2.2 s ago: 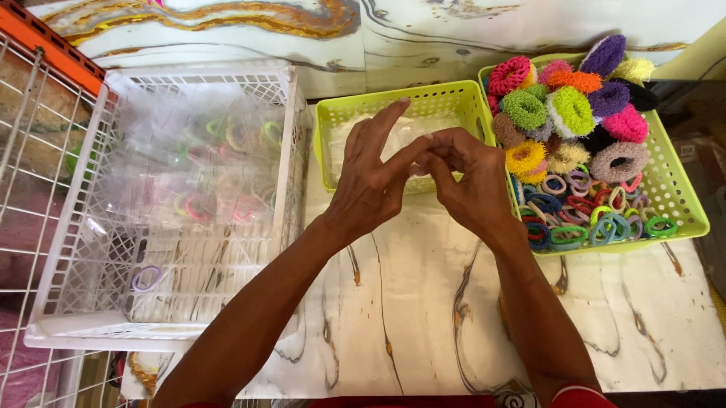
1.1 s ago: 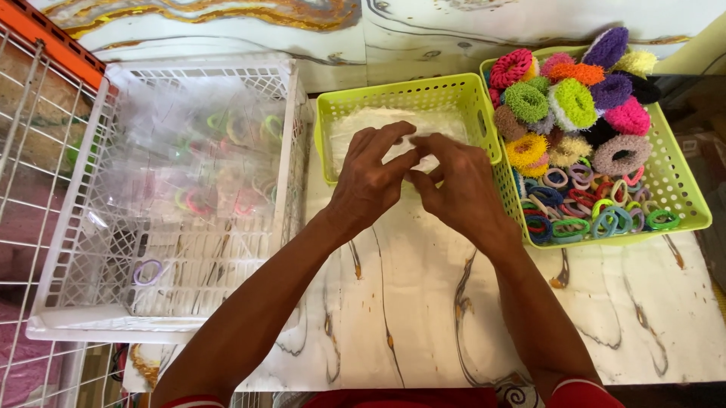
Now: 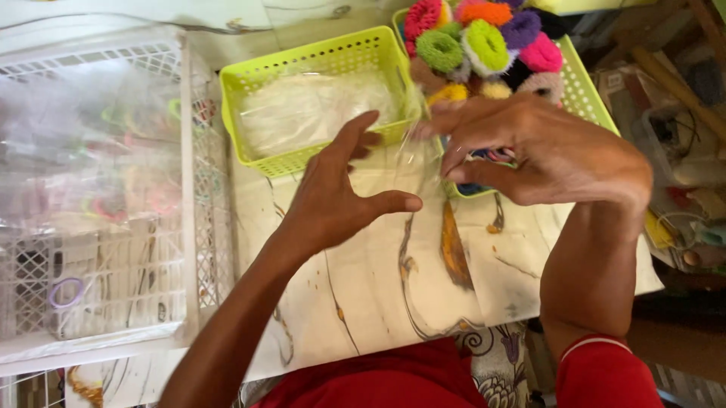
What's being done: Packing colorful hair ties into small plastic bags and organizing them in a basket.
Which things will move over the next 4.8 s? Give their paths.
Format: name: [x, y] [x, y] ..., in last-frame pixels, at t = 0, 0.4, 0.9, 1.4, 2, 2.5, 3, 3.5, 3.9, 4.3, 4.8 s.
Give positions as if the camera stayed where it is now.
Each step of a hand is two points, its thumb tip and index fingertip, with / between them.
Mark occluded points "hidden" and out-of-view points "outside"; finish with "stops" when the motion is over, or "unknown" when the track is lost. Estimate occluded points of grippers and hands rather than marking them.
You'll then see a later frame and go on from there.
small clear plastic bag: [413, 153] [421, 169] [386, 184] [381, 195] [384, 185] [368, 152] [301, 166] [76, 289] [70, 312] hidden hidden
cream hair tie: hidden hidden [466, 154] [466, 155] [395, 166] [370, 186] hidden hidden hidden hidden hidden
left hand: [413, 204]/[369, 110] [435, 203]/[434, 139] [404, 219]/[396, 139] [400, 238]/[393, 153] [399, 252]/[397, 158] [385, 207]/[368, 121] [253, 181]/[245, 160] [28, 329]/[29, 319] [32, 328]/[12, 324] [71, 292]/outside [122, 242]/[17, 217]
right hand: [466, 170]/[452, 169] [465, 180]/[444, 166] [485, 153]/[489, 138] [476, 147]/[474, 140] [426, 155]/[419, 157] [394, 179]/[396, 140] [298, 147]/[294, 141] [93, 253]/[82, 258] [109, 240]/[96, 233] [271, 128]/[273, 110] [314, 121]/[312, 105]

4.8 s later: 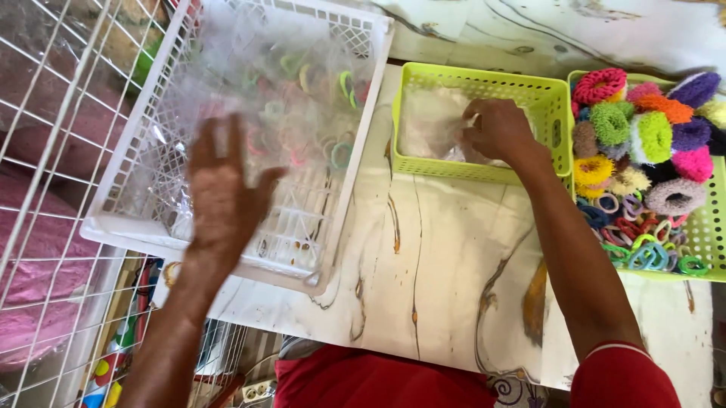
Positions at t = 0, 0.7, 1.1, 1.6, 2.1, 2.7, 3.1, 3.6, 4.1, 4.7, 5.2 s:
small clear plastic bag: [458, 145] [545, 117] [595, 147] [594, 162] [621, 187] [636, 182] [639, 186] [653, 206] [676, 203] [706, 209] [694, 188]
blue hair tie: hidden hidden hidden hidden hidden hidden [641, 251] outside [664, 208] [687, 216] [666, 199]
left hand: [287, 170]/[235, 112] [494, 149]/[480, 97] [561, 150]/[566, 137] [576, 163]/[570, 149] [601, 231]/[640, 163] [629, 218]/[655, 169] [634, 223]/[670, 176] [641, 242]/[687, 194] [655, 244]/[710, 189] [696, 202]/[720, 197] [630, 169]/[648, 172]
right hand: [464, 135]/[468, 121] [595, 105]/[583, 98] [624, 138]/[634, 122] [604, 171]/[604, 165] [644, 213]/[640, 206] [595, 267]/[600, 250] [651, 252]/[647, 242] outside [716, 232]/[719, 216] outside [694, 200]/[725, 143]

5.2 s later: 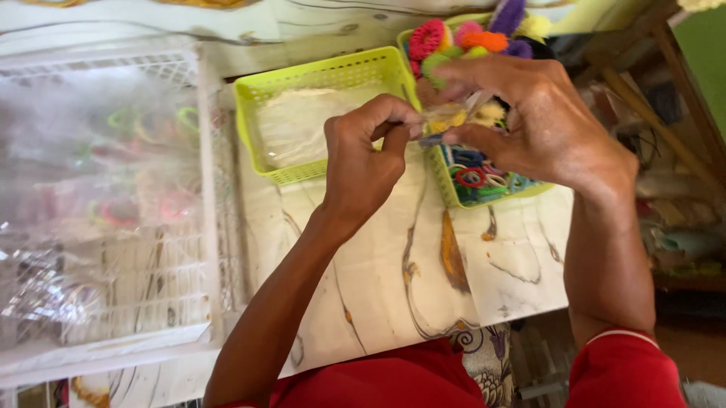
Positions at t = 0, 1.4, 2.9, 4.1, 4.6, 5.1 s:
small clear plastic bag: [445, 122] [47, 310] [67, 279] stops
blue hair tie: [434, 139] [83, 310] [81, 284] stops
small clear plastic bag: hidden hidden [357, 116] [356, 113] [344, 137] [346, 148]
left hand: [402, 123]/[413, 120] [10, 331]/outside [342, 117]/[333, 95] [345, 133]/[343, 126] [341, 134]/[338, 124] [363, 187]/[362, 109]
right hand: [448, 134]/[440, 76] [124, 189]/[90, 167] [386, 104]/[385, 93] [377, 86]/[379, 68] [351, 133]/[349, 126] [350, 176]/[349, 166]

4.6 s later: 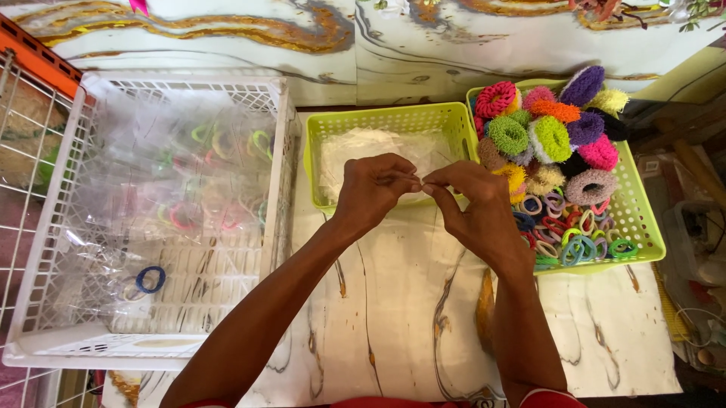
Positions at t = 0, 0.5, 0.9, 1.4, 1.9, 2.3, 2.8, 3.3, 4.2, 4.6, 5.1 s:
small clear plastic bag: [420, 188] [420, 200] [424, 217] [409, 198] [416, 193] [418, 185] [404, 176] [407, 176] [379, 131] [374, 114] [363, 119]
pale pink hair tie: hidden hidden hidden [524, 207] [501, 177] [422, 191] [404, 194] [415, 191] [390, 149] [380, 132] [374, 131]
left hand: [414, 182]/[412, 172] [428, 238]/[441, 164] [432, 253]/[453, 192] [427, 236]/[437, 175] [433, 238]/[443, 174] [437, 227]/[446, 166] [419, 210]/[419, 147] [391, 182]/[396, 156] [376, 127]/[356, 87] [361, 107]/[355, 91] [356, 99]/[354, 93]
right hand: [430, 187]/[429, 181] [424, 230]/[425, 221] [452, 246]/[444, 211] [527, 216]/[524, 204] [503, 185]/[491, 174] [427, 197]/[419, 182] [419, 193]/[417, 185] [419, 173]/[422, 162] [398, 113]/[399, 108] [381, 120]/[385, 85] [381, 130]/[381, 116]

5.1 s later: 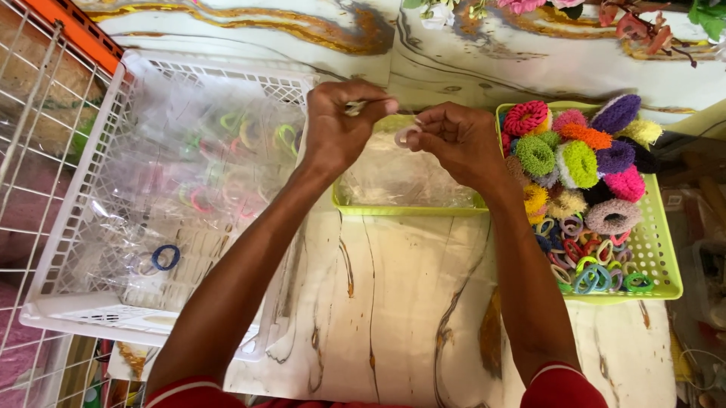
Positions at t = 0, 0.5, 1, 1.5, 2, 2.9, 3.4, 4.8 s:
small clear plastic bag: [397, 125] [144, 221] [153, 265] hidden hidden [193, 260] stops
pale pink hair tie: [407, 137] [153, 228] hidden hidden hidden [194, 266] stops
small clear plastic bag: hidden hidden hidden hidden hidden [420, 163] [460, 150] [447, 178]
navy blue hair tie: hidden hidden hidden hidden hidden [565, 220] [464, 186] [482, 159]
left hand: [392, 104]/[392, 98] [123, 196]/[124, 195] [157, 276]/[138, 254] [173, 230]/[97, 203] [428, 197]/[417, 189] [404, 154]/[411, 155] [436, 144]/[444, 144] [428, 178]/[429, 175]
right hand: [412, 137]/[414, 123] [395, 145]/[395, 136] [380, 163]/[380, 154] [422, 175]/[426, 166] [554, 196]/[562, 185] [562, 223]/[572, 215] [468, 180]/[469, 183] [482, 167]/[480, 158]

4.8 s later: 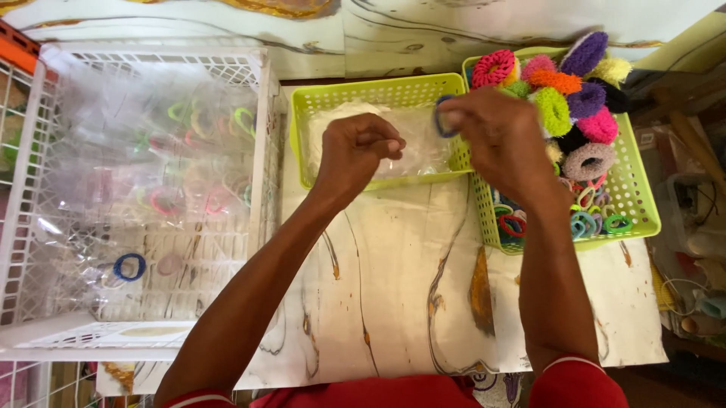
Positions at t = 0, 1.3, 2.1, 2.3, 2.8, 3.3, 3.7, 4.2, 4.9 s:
small clear plastic bag: [169, 256] [169, 256] [169, 256] [169, 256] [169, 256] [169, 256] [180, 261] [127, 236] [102, 230]
pale pink hair tie: [170, 264] [170, 264] [170, 264] [170, 264] [170, 264] hidden hidden hidden [124, 244]
small clear plastic bag: [415, 142] [409, 139] [406, 151] [399, 152] [356, 139] [284, 158] [169, 218] [155, 270] [142, 237]
navy blue hair tie: [446, 116] [411, 132] [401, 157] [395, 154] [366, 139] [283, 157] [175, 212] [162, 284] [154, 247]
left hand: [396, 143]/[396, 140] [390, 147]/[387, 138] [388, 140]/[393, 128] [387, 142]/[392, 136] [301, 151]/[294, 139] [208, 306]/[162, 246] [170, 275]/[172, 257] [116, 241]/[102, 247] [135, 248]/[125, 243]
right hand: [447, 124]/[443, 114] [423, 143]/[419, 110] [426, 132]/[431, 126] [421, 140]/[420, 133] [406, 123]/[406, 123] [319, 134]/[316, 132] [203, 180]/[186, 183] [165, 255]/[160, 261] [153, 208]/[148, 205]

